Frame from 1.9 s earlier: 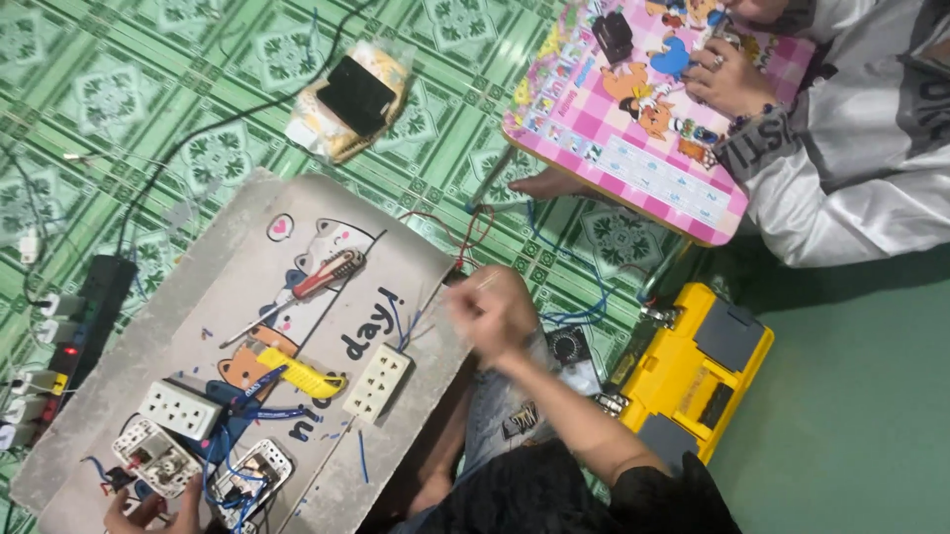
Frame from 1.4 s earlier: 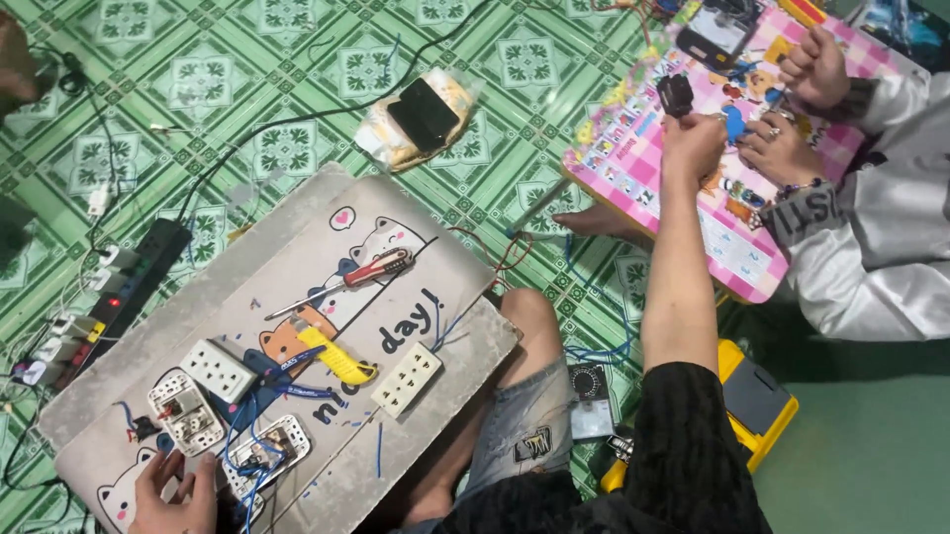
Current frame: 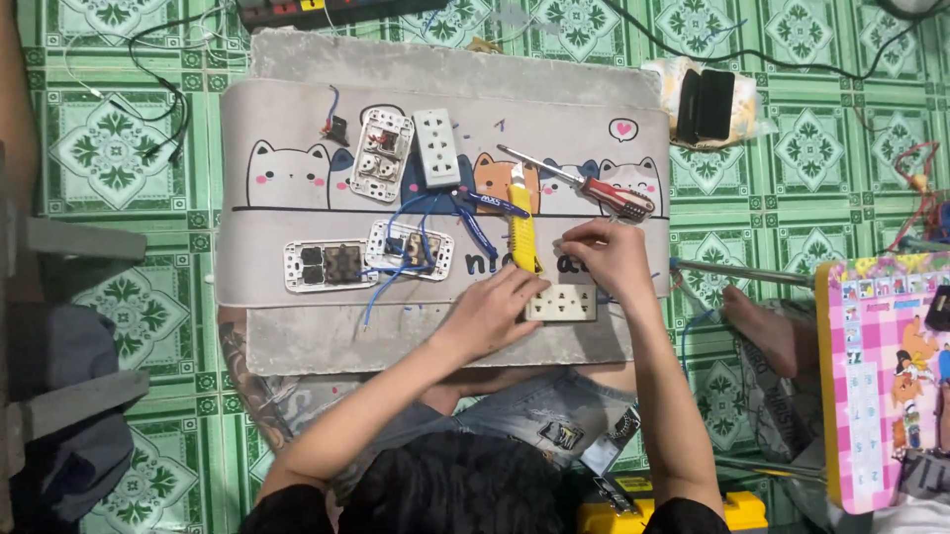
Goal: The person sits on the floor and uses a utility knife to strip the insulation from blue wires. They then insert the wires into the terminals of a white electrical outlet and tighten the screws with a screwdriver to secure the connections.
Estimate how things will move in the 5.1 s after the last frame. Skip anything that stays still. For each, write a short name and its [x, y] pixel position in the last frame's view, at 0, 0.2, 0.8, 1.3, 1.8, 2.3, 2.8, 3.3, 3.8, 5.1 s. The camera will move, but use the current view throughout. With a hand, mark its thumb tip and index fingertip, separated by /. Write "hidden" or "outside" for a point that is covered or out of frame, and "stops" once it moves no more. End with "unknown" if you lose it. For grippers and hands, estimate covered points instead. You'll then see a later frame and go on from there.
red and white handled screwdriver: [588, 185] [588, 185] [588, 185] [596, 179] [716, 272] [692, 278] [689, 296] [685, 311] [677, 320] [637, 295]
left hand: [538, 322]/[544, 286] [545, 327]/[542, 277] [533, 290]/[534, 289] [534, 289]/[531, 291] [530, 291]/[542, 278] [532, 294]/[547, 285] [530, 297]/[548, 291] [533, 300]/[549, 293] [542, 303]/[561, 289] [544, 300]/[560, 289]
right hand: [567, 251]/[567, 238] [580, 253]/[578, 232] [541, 295]/[544, 277] [633, 222]/[647, 189] [828, 280]/[818, 244] [786, 278]/[779, 247] [773, 318]/[782, 270] [763, 353]/[774, 292] [725, 352]/[744, 298] [627, 311]/[693, 258]

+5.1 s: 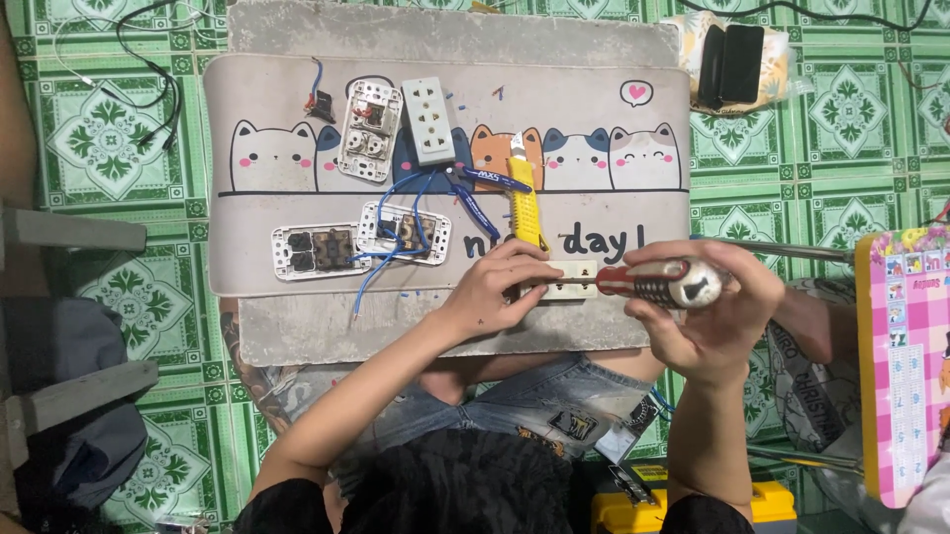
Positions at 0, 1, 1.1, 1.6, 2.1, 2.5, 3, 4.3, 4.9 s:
red and white handled screwdriver: [638, 282] [611, 275] [615, 279] [616, 284] [634, 284] [638, 281] [623, 281] [625, 283] [636, 291]
left hand: [543, 287]/[559, 276] [545, 286]/[558, 277] [540, 285]/[560, 276] [539, 285]/[560, 276] [229, 336]/[219, 328] [243, 313]/[217, 306] [244, 324]/[212, 323] [235, 329]/[221, 330] [182, 333]/[168, 351]
right hand: [625, 299]/[696, 241] [644, 284]/[633, 286] [619, 301]/[647, 288] [627, 308]/[645, 295] [685, 319]/[690, 278] [699, 297]/[696, 274] [621, 306]/[657, 268] [642, 304]/[664, 278] [632, 309]/[670, 285]

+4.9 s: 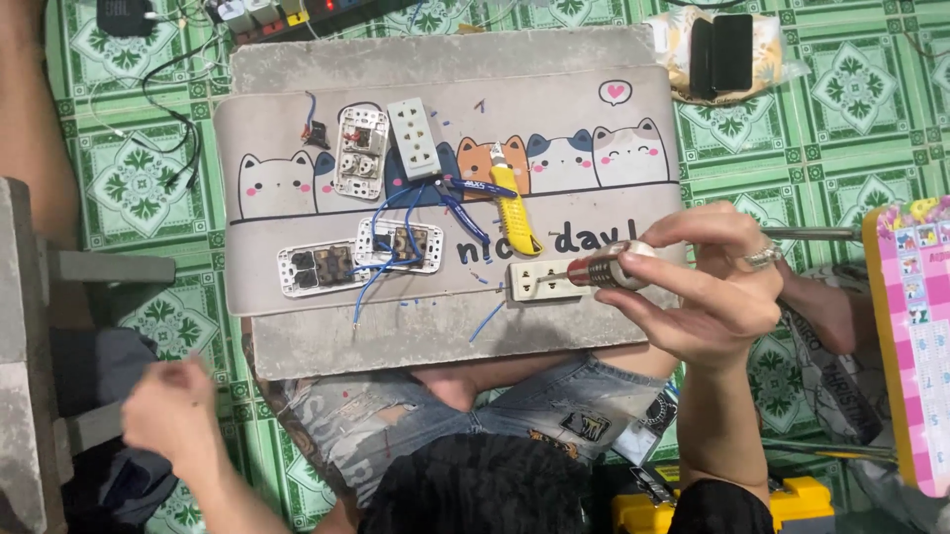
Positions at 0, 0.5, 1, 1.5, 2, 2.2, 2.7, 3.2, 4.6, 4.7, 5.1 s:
red and white handled screwdriver: [597, 270] [589, 278] [583, 273] [578, 277] [582, 278] [578, 279] [572, 271] [573, 266] [606, 295] [592, 282] [590, 276]
left hand: [202, 355]/[190, 373] [542, 301]/[544, 282] [532, 283]/[543, 275] [534, 286]/[542, 280] [537, 289]/[546, 272] [535, 284]/[541, 276] [535, 283]/[546, 273] [535, 285]/[543, 274] [543, 306]/[537, 266] stops
right hand: [598, 289]/[625, 260] [615, 274]/[605, 273] [592, 290]/[613, 267] [599, 292]/[601, 273] [597, 299]/[616, 265] [607, 288]/[617, 277] [594, 292]/[606, 272] [600, 298]/[598, 262] [605, 317]/[576, 321] [598, 294]/[570, 285] [588, 308]/[574, 323]

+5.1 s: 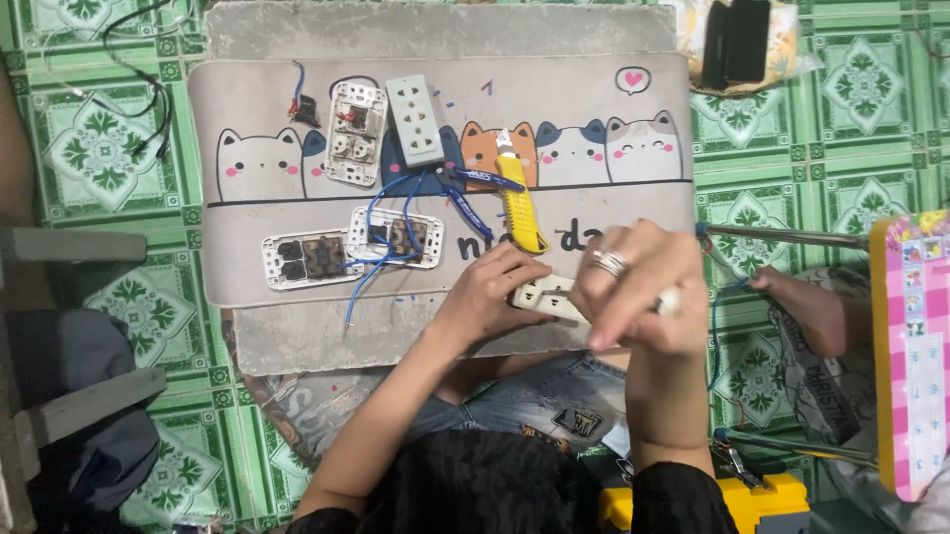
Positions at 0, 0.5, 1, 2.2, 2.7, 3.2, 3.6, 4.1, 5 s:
red and white handled screwdriver: [626, 300] [611, 327] [605, 314] [728, 286] [768, 312] [731, 354] [711, 350] [710, 356] [706, 321]
left hand: [552, 317]/[548, 274] [551, 320]/[553, 277] [549, 318]/[550, 270] [552, 256]/[556, 247] [584, 241]/[595, 228] [542, 290]/[549, 282] [533, 294]/[540, 284] [532, 309]/[530, 305] [562, 295]/[595, 266]
right hand: [623, 334]/[605, 348] [615, 369]/[608, 365] [605, 312]/[612, 337] [890, 319]/[848, 331] [851, 339]/[826, 343] [885, 419]/[858, 411] [894, 399]/[841, 410] [884, 389]/[841, 404] [781, 313]/[775, 343]

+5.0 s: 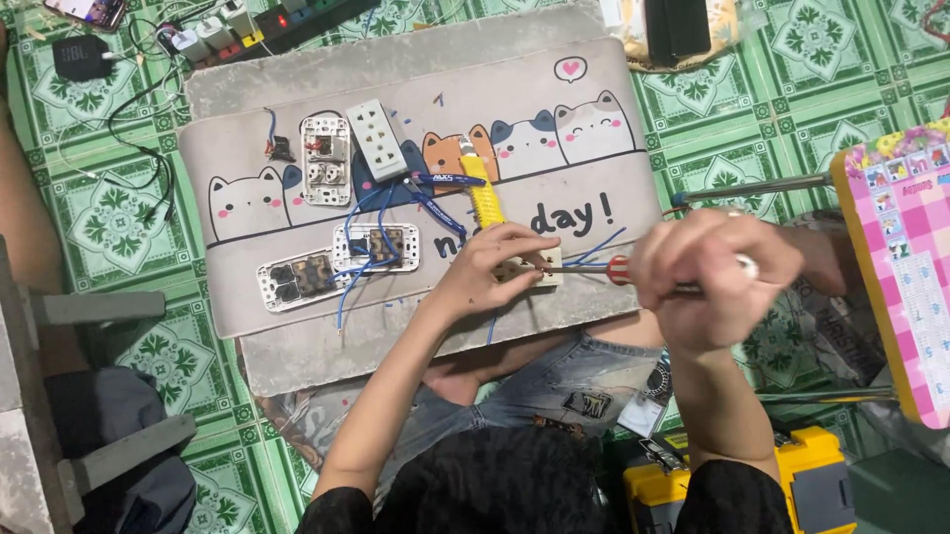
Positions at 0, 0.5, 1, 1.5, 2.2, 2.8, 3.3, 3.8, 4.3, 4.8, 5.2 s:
red and white handled screwdriver: [632, 270] [601, 268] [586, 270] [567, 273] [582, 264] [583, 279] [614, 260] [605, 270] [584, 292] stops
cream three-socket outlet with blue wires: [528, 268] [530, 271] [528, 271] [528, 274] [528, 273] [540, 281] [548, 291] [547, 291] [541, 291] [532, 287] [534, 287]
left hand: [534, 280]/[556, 245] [519, 277]/[555, 245] [530, 276]/[552, 263] [543, 293]/[552, 260] [539, 293]/[548, 268] [552, 295]/[556, 269] [557, 304]/[564, 274] [557, 309]/[563, 278] [551, 305]/[556, 278] stops
right hand: [698, 247]/[695, 276] [639, 245]/[632, 284] [631, 290]/[595, 269] [594, 285]/[586, 262] [636, 268]/[637, 256] [636, 304]/[633, 258] [664, 262]/[666, 239] [649, 271]/[644, 260] [621, 313]/[621, 283] [603, 305]/[612, 284] [625, 305]/[614, 287]

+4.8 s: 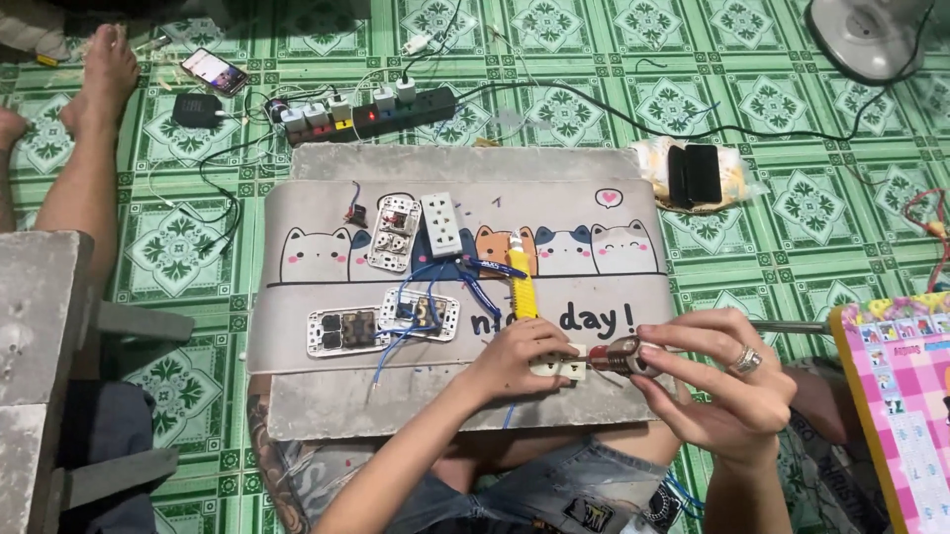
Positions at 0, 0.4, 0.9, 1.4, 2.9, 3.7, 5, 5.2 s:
right hand: [633, 373]/[644, 351] [652, 375]/[645, 354] [633, 378]/[652, 359] [645, 383]/[643, 358] [626, 367]/[631, 359] [610, 376]/[625, 345] [656, 364]/[613, 333] [655, 343]/[642, 330]

